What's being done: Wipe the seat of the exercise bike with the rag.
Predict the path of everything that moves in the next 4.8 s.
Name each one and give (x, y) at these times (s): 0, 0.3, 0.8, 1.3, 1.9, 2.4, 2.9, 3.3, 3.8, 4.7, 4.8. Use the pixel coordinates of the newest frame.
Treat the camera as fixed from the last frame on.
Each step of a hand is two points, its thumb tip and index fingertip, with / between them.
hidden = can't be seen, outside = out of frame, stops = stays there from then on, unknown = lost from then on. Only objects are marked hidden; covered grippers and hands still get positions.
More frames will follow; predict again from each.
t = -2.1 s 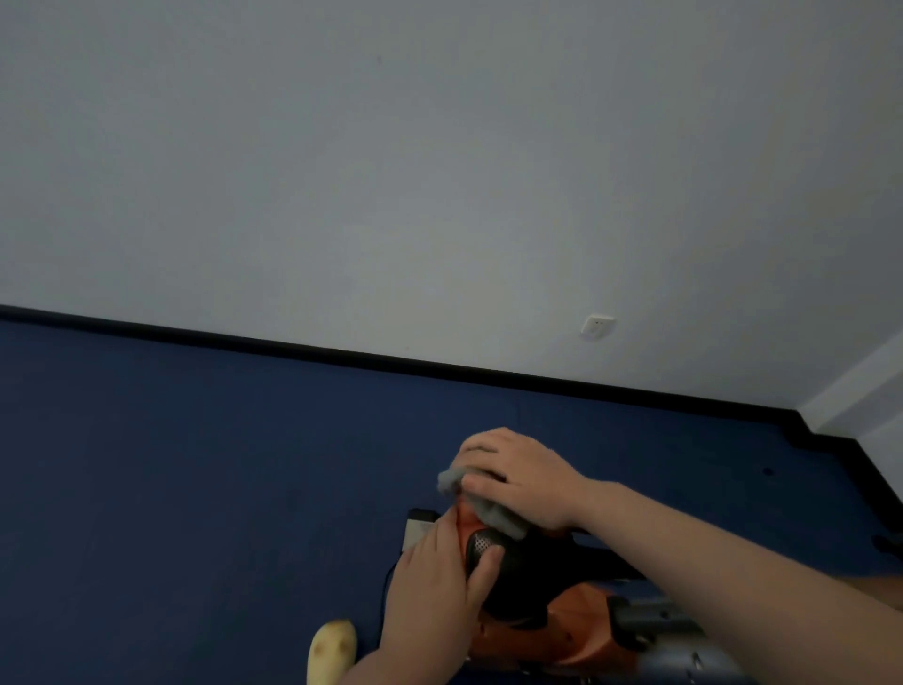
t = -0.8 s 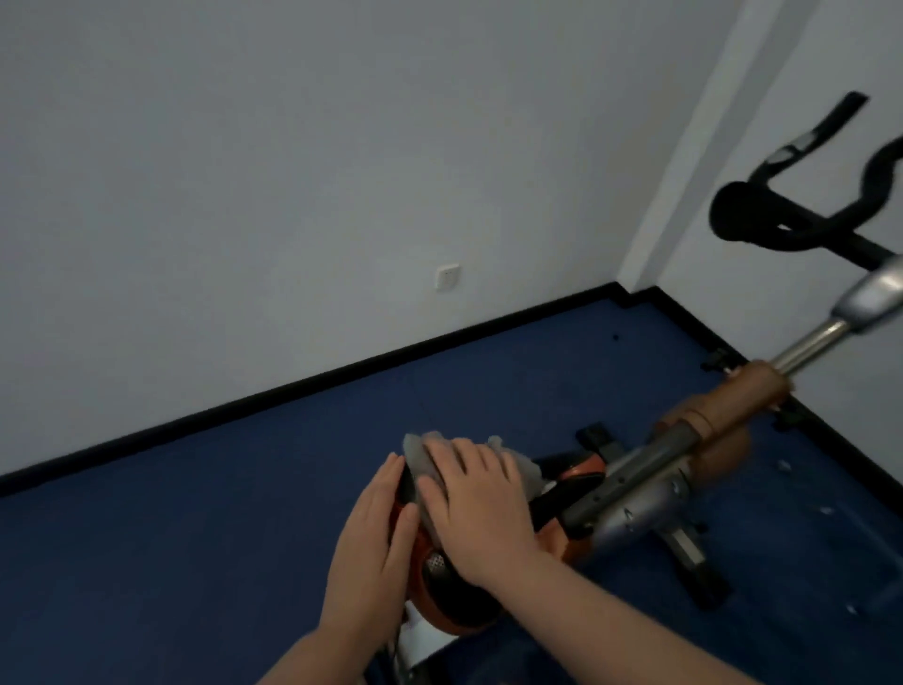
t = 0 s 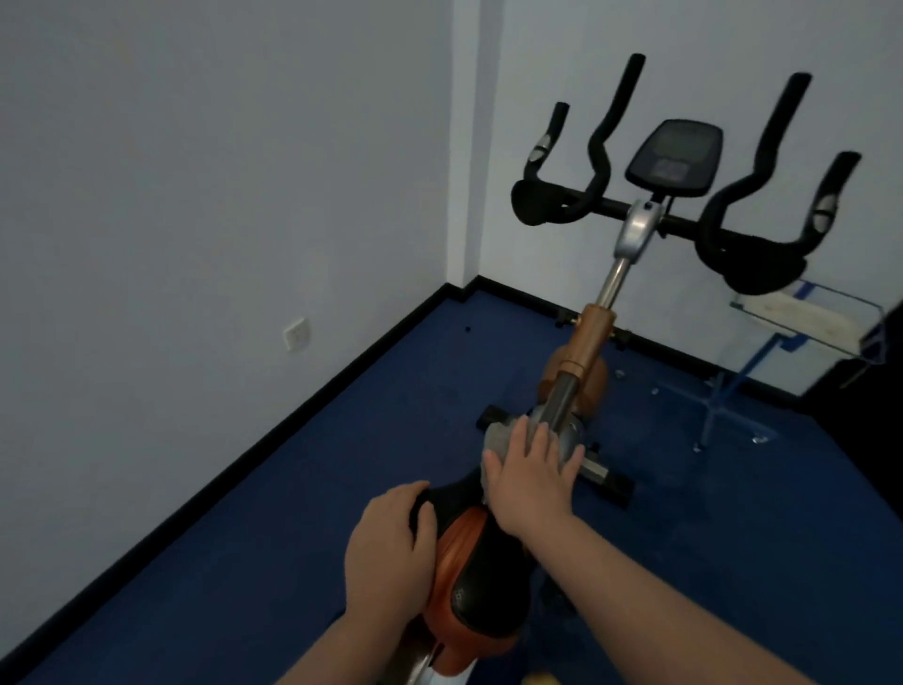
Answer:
gray cleaning rag: (519, 445) (488, 509) (481, 519) (491, 508) (487, 523) (495, 530) (492, 498) (508, 448) (493, 454) (427, 529) (396, 532)
left hand: (427, 502)/(428, 477) (422, 502)/(428, 478) (421, 502)/(428, 477) (422, 504)/(429, 479) (421, 506)/(428, 480) (423, 506)/(429, 481) (422, 509)/(428, 485) (417, 501)/(419, 480) (407, 500)/(398, 486) (464, 589)/(385, 605) (463, 591)/(384, 601)
right hand: (492, 447)/(527, 413) (455, 548)/(495, 492) (452, 549)/(477, 496) (468, 521)/(489, 483) (471, 542)/(497, 493) (472, 542)/(513, 499) (461, 521)/(491, 477) (515, 415)/(508, 388) (494, 431)/(497, 445) (407, 525)/(365, 519) (367, 520)/(357, 534)

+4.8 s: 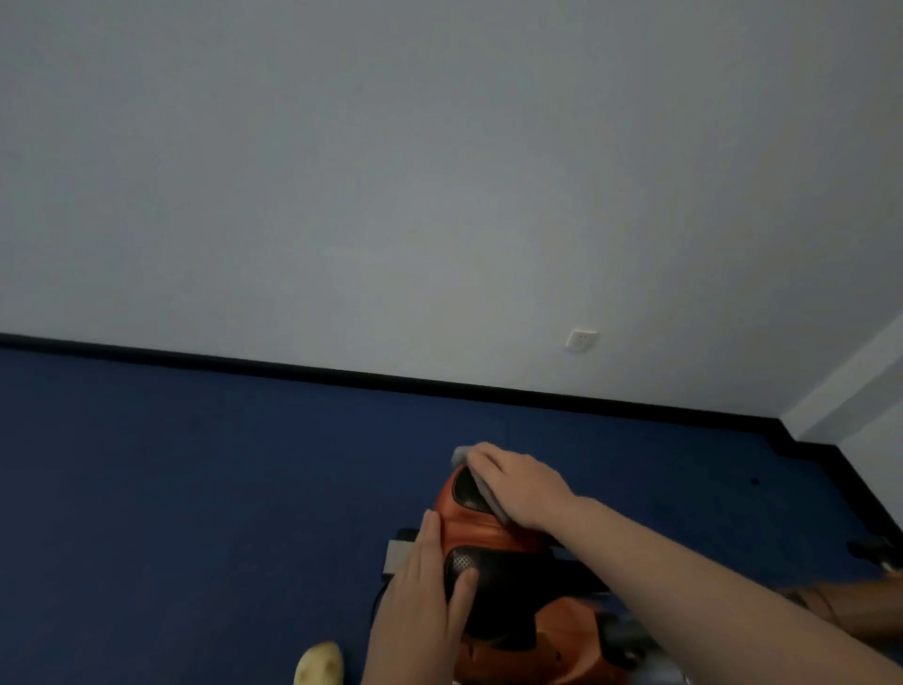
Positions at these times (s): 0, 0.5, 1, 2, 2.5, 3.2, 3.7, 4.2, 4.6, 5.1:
gray cleaning rag: (480, 483) (433, 493) (477, 493) (479, 488) (513, 491) (559, 511) (600, 528) (554, 532) (555, 545) (529, 579)
left hand: (470, 558)/(429, 496) (466, 563)/(429, 504) (474, 566)/(445, 502) (469, 560)/(432, 497) (482, 514)/(458, 456) (501, 508)/(521, 465) (499, 494)/(530, 468) (489, 485)/(524, 476) (510, 490)/(535, 490) (515, 496)/(540, 498)
right hand: (471, 451)/(461, 457) (417, 488)/(426, 500) (480, 497)/(466, 456) (481, 468)/(469, 453) (510, 474)/(502, 465) (548, 512)/(547, 503) (566, 506)/(615, 502) (505, 522)/(564, 527) (519, 536)/(583, 552) (493, 557)/(563, 586)

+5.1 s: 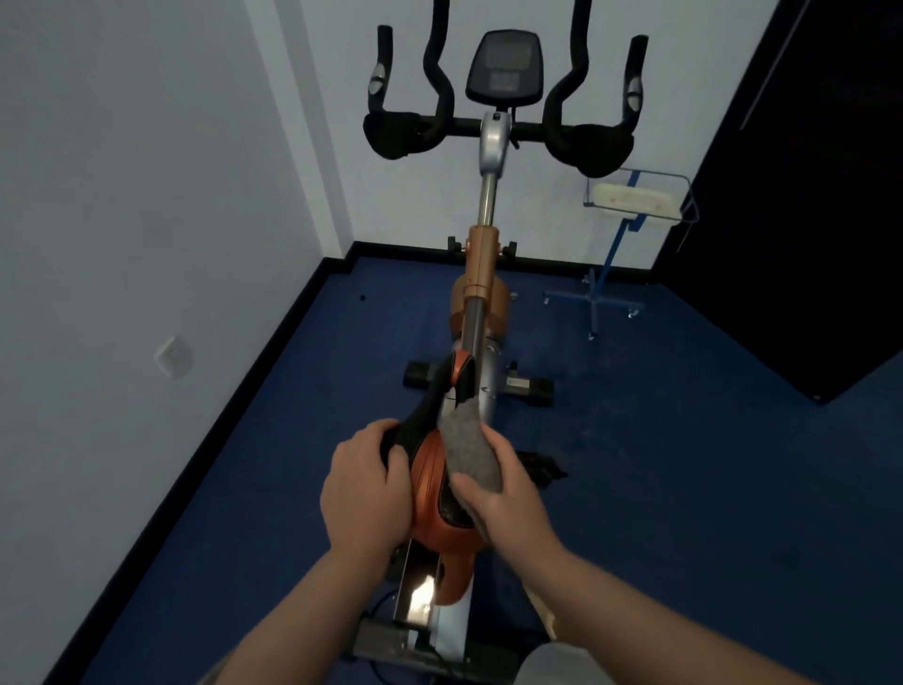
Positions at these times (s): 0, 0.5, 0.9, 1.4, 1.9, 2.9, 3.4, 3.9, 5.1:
gray cleaning rag: (468, 448) (469, 477) (464, 454) (459, 419) (436, 376) (387, 482) (374, 502) (385, 478) (422, 404)
left hand: (395, 443)/(401, 420) (393, 444)/(399, 420) (392, 445)/(398, 421) (394, 446)/(399, 423) (376, 445)/(381, 431) (425, 481)/(350, 540) (446, 489)/(371, 539) (457, 487)/(402, 506) (397, 451)/(362, 423)
right hand: (449, 477)/(475, 422) (448, 486)/(485, 442) (446, 459)/(475, 432) (445, 428)/(473, 401) (427, 374)/(420, 383) (347, 485)/(322, 501) (333, 544)/(370, 532) (347, 479)/(332, 497) (415, 396)/(414, 404)

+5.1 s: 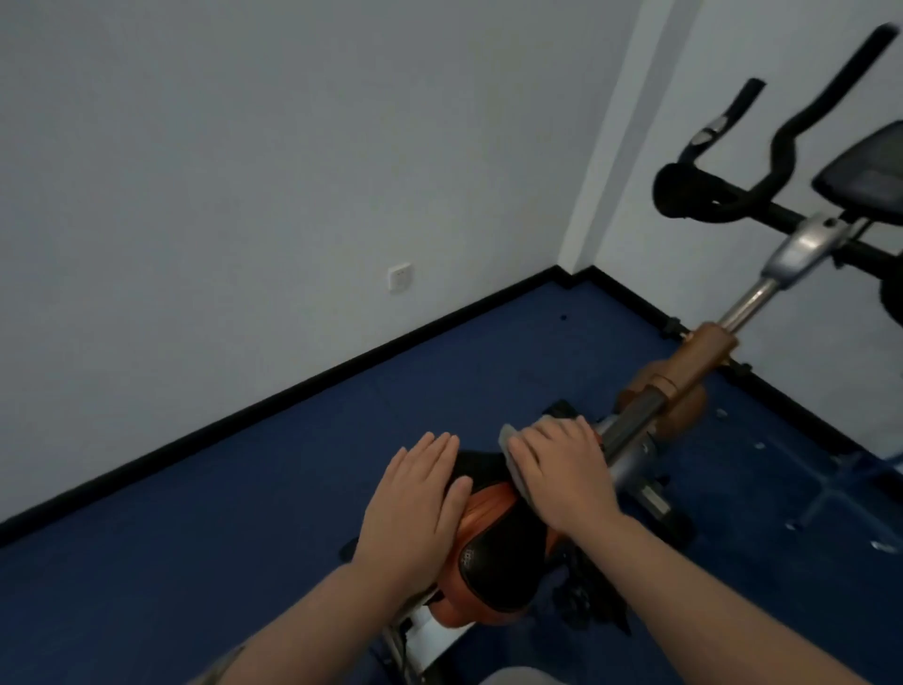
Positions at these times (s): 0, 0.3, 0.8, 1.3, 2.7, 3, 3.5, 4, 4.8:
gray cleaning rag: (522, 452) (520, 454) (559, 457) (522, 486) (560, 473) (548, 478) (537, 451) (521, 478) (436, 479)
left hand: (465, 474)/(460, 428) (465, 461)/(473, 439) (467, 460)/(475, 442) (458, 460)/(475, 442) (472, 464)/(478, 449) (488, 454)/(479, 467) (469, 444)/(480, 452) (453, 450)/(455, 438) (490, 542)/(420, 531)
right hand: (519, 441)/(517, 446) (511, 447)/(512, 446) (521, 465)/(570, 441) (487, 497)/(540, 472) (545, 468)/(600, 475) (529, 474)/(590, 471) (545, 437)/(530, 437) (508, 458)/(503, 459) (411, 467)/(399, 460)

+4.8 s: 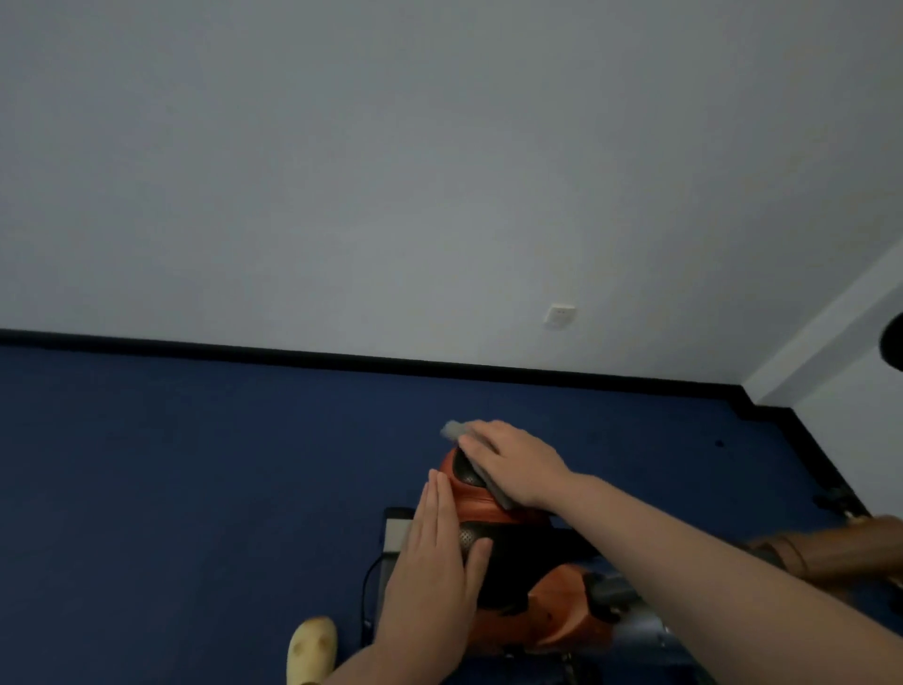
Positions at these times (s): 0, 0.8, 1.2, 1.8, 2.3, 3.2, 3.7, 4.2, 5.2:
gray cleaning rag: (477, 462) (429, 473) (494, 463) (533, 479) (558, 488) (574, 524) (526, 523) (535, 512) (569, 540)
left hand: (488, 530)/(437, 473) (477, 541)/(413, 484) (482, 539)/(441, 471) (474, 475)/(461, 427) (484, 461)/(493, 422) (523, 448)/(535, 460) (517, 439)/(526, 469) (519, 439)/(523, 473) (521, 459)/(535, 463)
right hand: (462, 435)/(458, 431) (416, 465)/(425, 476) (494, 450)/(491, 444) (531, 468)/(529, 459) (557, 482)/(555, 493) (548, 508)/(615, 538) (481, 511)/(548, 524) (488, 499)/(545, 509) (575, 527)/(567, 560)

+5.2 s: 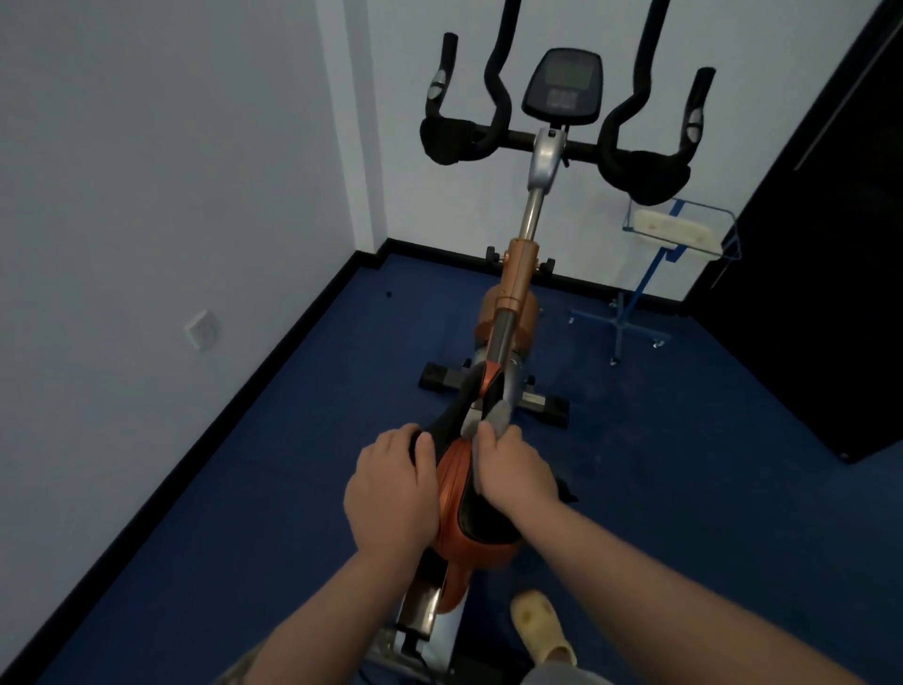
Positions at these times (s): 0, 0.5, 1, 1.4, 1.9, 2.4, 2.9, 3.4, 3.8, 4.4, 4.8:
gray cleaning rag: (491, 428) (488, 403) (483, 373) (460, 380) (430, 404) (417, 420) (395, 439) (372, 485) (397, 509) (385, 513) (397, 470)
left hand: (421, 434)/(418, 424) (421, 433)/(418, 424) (415, 434)/(414, 426) (412, 434)/(413, 427) (396, 441)/(401, 438) (374, 460)/(372, 450) (426, 476)/(357, 478) (453, 483)/(363, 526) (471, 516)/(394, 549) (475, 511)/(390, 547) (478, 509)/(417, 526)
right hand: (489, 417)/(498, 438) (487, 393)/(501, 408) (459, 389)/(482, 355) (462, 371)/(451, 373) (430, 394)/(434, 408) (424, 405)/(419, 417) (405, 425)/(391, 436) (354, 481)/(371, 499) (353, 525)/(372, 538) (353, 526)/(361, 533) (370, 459)/(360, 475)

